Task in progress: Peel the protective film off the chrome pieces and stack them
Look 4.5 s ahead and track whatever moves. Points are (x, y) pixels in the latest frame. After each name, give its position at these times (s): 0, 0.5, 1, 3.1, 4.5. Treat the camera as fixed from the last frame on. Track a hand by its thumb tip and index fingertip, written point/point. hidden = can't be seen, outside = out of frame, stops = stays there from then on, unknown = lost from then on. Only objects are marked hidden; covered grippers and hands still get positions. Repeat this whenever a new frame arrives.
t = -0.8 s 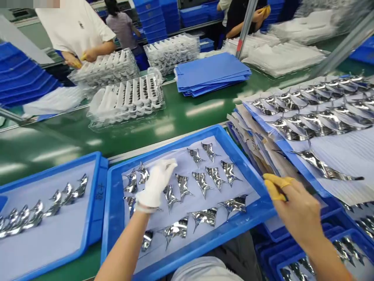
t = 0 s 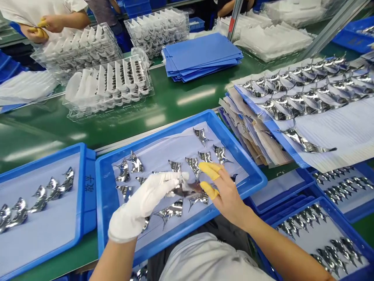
curved chrome piece: (187, 188) (179, 198) (171, 208) (173, 224) (169, 221)
right hand: (204, 181)/(198, 167) (186, 201)/(188, 202) (184, 226)/(173, 228) (176, 232)/(182, 232) (179, 233)/(177, 230)

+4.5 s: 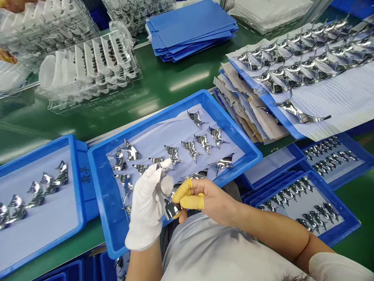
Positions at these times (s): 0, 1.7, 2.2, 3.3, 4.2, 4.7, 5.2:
curved chrome piece: (169, 199) (169, 200) (168, 200) (144, 197) (244, 162) (266, 160) (280, 166)
left hand: (157, 171)/(164, 184) (158, 170)/(164, 168) (156, 169)/(161, 162) (133, 179)/(143, 177) (205, 176)/(199, 168) unknown
right hand: (178, 205)/(176, 203) (186, 209)/(181, 196) (186, 207)/(181, 196) (174, 206)/(169, 203) (272, 154)/(258, 154) (268, 148)/(270, 153) (275, 150)/(278, 154)

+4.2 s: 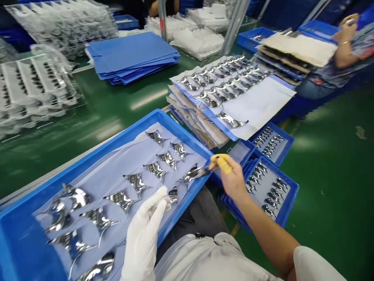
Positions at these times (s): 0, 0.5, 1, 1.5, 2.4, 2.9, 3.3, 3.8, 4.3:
curved chrome piece: (200, 172) (225, 160) (234, 163) (200, 185) (171, 199) (228, 165) (227, 163) (232, 167) (177, 224)
right hand: (217, 159)/(210, 161) (223, 149)/(226, 153) (227, 150)/(230, 153) (202, 164)/(198, 166) (179, 195)/(175, 193) (230, 155)/(227, 158) (218, 155)/(220, 152) (225, 158)/(226, 162) (175, 208)/(173, 209)

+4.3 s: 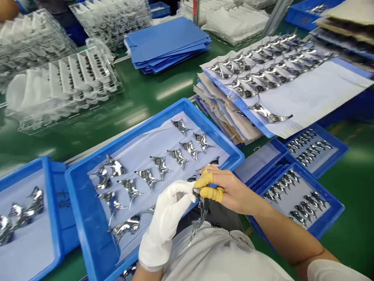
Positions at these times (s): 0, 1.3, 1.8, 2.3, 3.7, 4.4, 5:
curved chrome piece: (200, 208) (148, 190) (155, 204) (157, 201) (163, 202) (168, 212) (163, 207)
left hand: (192, 195)/(194, 194) (145, 197)/(142, 192) (140, 192)/(146, 188) (143, 191)/(149, 184) (143, 193)/(150, 178) (158, 176)/(152, 187) (150, 185)/(155, 173)
right hand: (201, 193)/(197, 194) (165, 197)/(175, 192) (162, 217)/(170, 217) (163, 217)/(169, 218) (164, 202)/(172, 205) (164, 196)/(172, 205) (163, 203)/(173, 205)

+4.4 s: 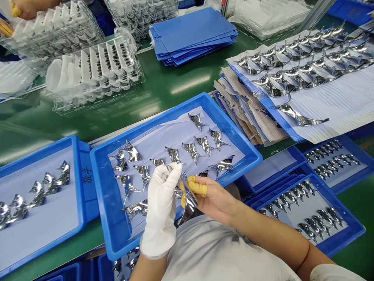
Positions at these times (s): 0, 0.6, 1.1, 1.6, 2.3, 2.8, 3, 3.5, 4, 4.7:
curved chrome piece: (187, 200) (183, 194) (181, 198) (180, 194) (176, 188) (182, 184) (181, 175) (141, 147) (146, 145) (146, 145)
left hand: (181, 164)/(174, 174) (173, 171)/(176, 162) unknown
right hand: (187, 183)/(192, 193) (188, 190)/(194, 194) (184, 198)/(191, 201) (184, 200)/(191, 202) (187, 199)/(183, 204) (188, 185)/(193, 191) (185, 178)/(184, 180) (199, 165)/(196, 168) (202, 154)/(198, 156) (207, 125)/(203, 127)

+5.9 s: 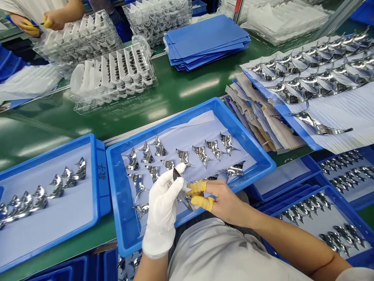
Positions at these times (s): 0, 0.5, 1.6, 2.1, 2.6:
curved chrome piece: (182, 190) (189, 192) (191, 204) (187, 200) (191, 206)
right hand: (191, 200)/(185, 200) (195, 192)/(200, 194) (190, 187)/(192, 194) (193, 192)/(197, 196) (189, 206)/(195, 204)

